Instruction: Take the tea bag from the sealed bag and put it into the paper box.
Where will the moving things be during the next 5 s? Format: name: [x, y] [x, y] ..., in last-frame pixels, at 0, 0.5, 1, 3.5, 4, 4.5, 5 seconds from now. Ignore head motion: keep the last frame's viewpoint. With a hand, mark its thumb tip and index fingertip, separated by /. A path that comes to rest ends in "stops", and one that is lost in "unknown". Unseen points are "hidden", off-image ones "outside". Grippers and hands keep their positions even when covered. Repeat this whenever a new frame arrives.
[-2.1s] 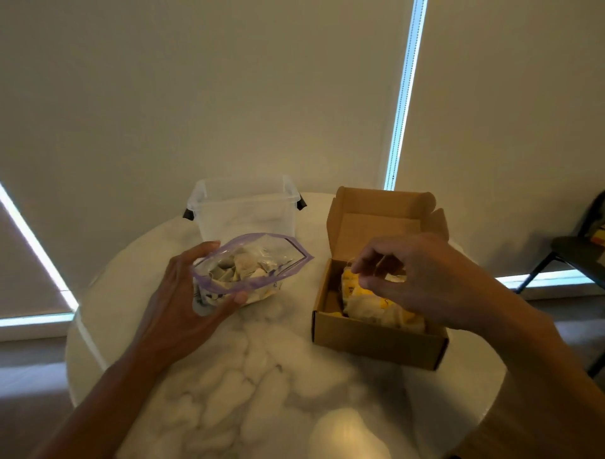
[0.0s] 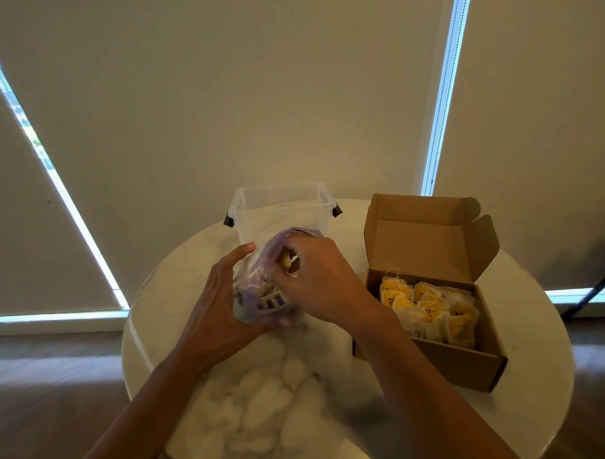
clear zip bag with purple seal: hidden [263, 281] [277, 283] [268, 286] [262, 282] [260, 281] [265, 282]
tea bag with yellow tag: [288, 259] [276, 264] [392, 231] [411, 324] stops
right hand: [268, 260]/[269, 245] [276, 263]/[278, 248] [399, 230]/[403, 206] [270, 285]/[262, 278] [268, 277]/[265, 260] [268, 289]/[269, 270] [277, 283]/[267, 269]

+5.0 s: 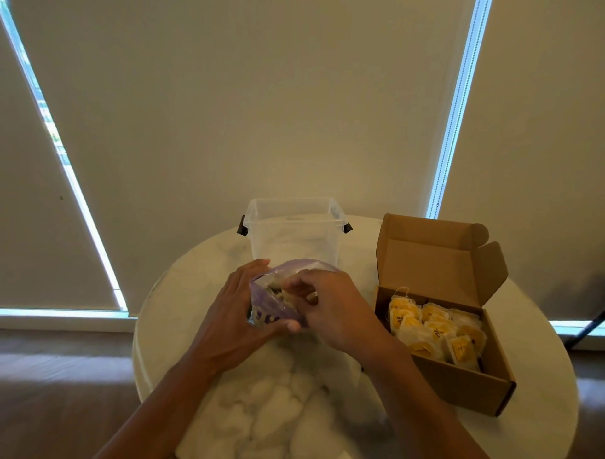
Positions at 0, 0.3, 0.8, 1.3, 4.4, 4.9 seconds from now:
clear zip bag with purple seal: [279, 292] [282, 298] [278, 302] [274, 297] [284, 304] [277, 302]
tea bag with yellow tag: hidden hidden hidden [297, 295] hidden [395, 350]
left hand: [299, 327]/[276, 273] [301, 336]/[282, 267] [299, 341]/[281, 271] [294, 330]/[273, 272] [292, 337]/[280, 267] [265, 342]/[247, 360]
right hand: [291, 294]/[282, 280] [290, 311]/[279, 301] [288, 322]/[270, 312] [279, 294]/[277, 286] [296, 320]/[289, 296] [297, 288]/[295, 283]

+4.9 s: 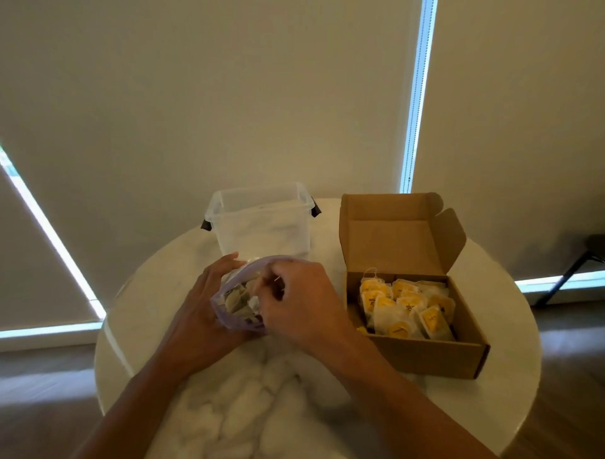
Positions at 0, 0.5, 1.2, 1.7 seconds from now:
clear zip bag with purple seal: [245, 295] [243, 293] [247, 291] [260, 291]
tea bag with yellow tag: [257, 303] [252, 286] [282, 262] [434, 299]
left hand: [235, 337]/[218, 358] [261, 322]/[245, 261] [247, 307]/[243, 289] [259, 318]/[242, 261]
right hand: [256, 280]/[255, 275] [245, 288]/[247, 263] [275, 256]/[272, 248] [446, 299]/[442, 280]

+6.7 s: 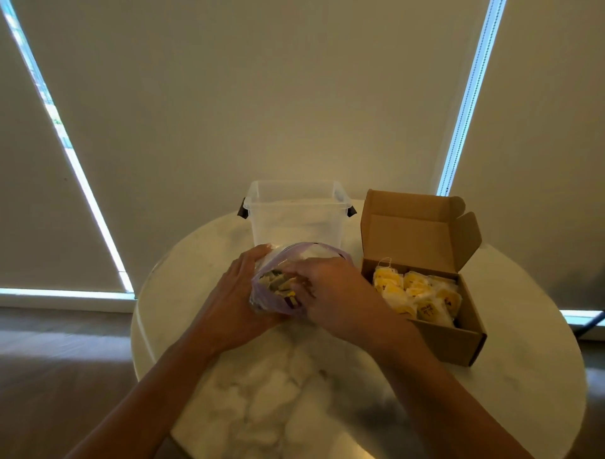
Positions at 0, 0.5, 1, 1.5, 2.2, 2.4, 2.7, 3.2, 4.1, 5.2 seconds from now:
clear zip bag with purple seal: hidden hidden [282, 284] [287, 286] [308, 289] [300, 289] [308, 291] [291, 287] [284, 282] [293, 279]
tea bag with yellow tag: hidden hidden hidden hidden hidden [312, 282] [311, 278] [310, 277] [302, 273] [398, 255]
right hand: [292, 286]/[277, 269] [300, 281]/[296, 277] [291, 266]/[291, 263] [287, 316]/[286, 316] [291, 287]/[289, 282] [311, 276]/[305, 270] [307, 269]/[306, 269] [312, 266]/[307, 263] [310, 268]/[307, 260] [401, 239]/[394, 237]

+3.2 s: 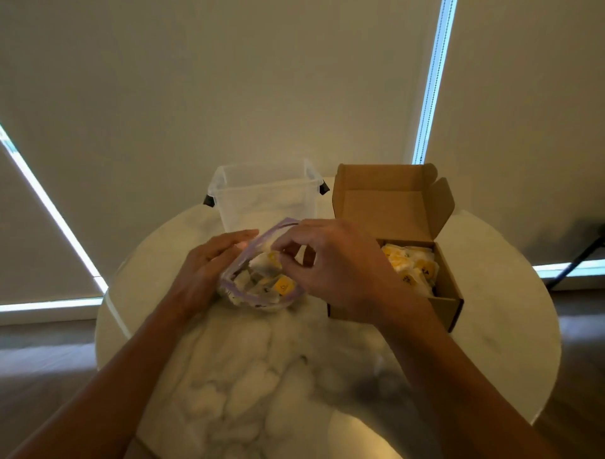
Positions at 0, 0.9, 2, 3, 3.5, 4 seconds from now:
clear zip bag with purple seal: [262, 274] [257, 270] [266, 265] [258, 275] [257, 272] [247, 272]
tea bag with yellow tag: [267, 262] [259, 259] [366, 228] [396, 264] stops
left hand: [246, 245]/[262, 235] [227, 230]/[246, 231] [236, 243]/[244, 242] [237, 235]/[246, 237] [235, 236]/[250, 232] [235, 238]/[249, 241]
right hand: [279, 250]/[275, 247] [277, 252]/[275, 244] [372, 212]/[364, 211] [279, 255]/[268, 246] [247, 287]/[244, 282] [249, 255]/[246, 251]

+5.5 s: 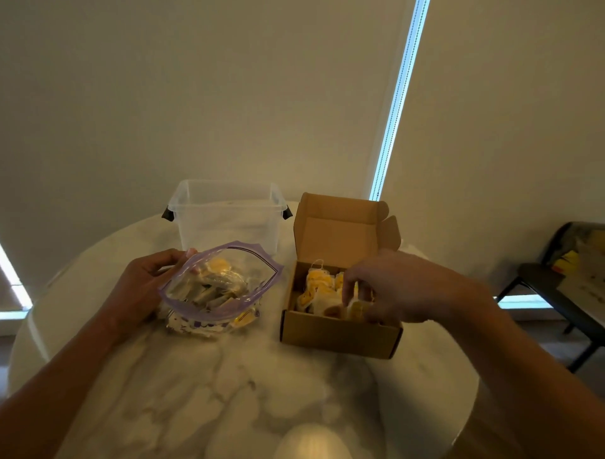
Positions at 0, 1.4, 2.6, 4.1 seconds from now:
tea bag with yellow tag: hidden hidden [212, 298] [360, 309]
right hand: [355, 317]/[342, 298] [257, 293]/[259, 282] [206, 307]/[202, 271] [344, 278]/[332, 268]

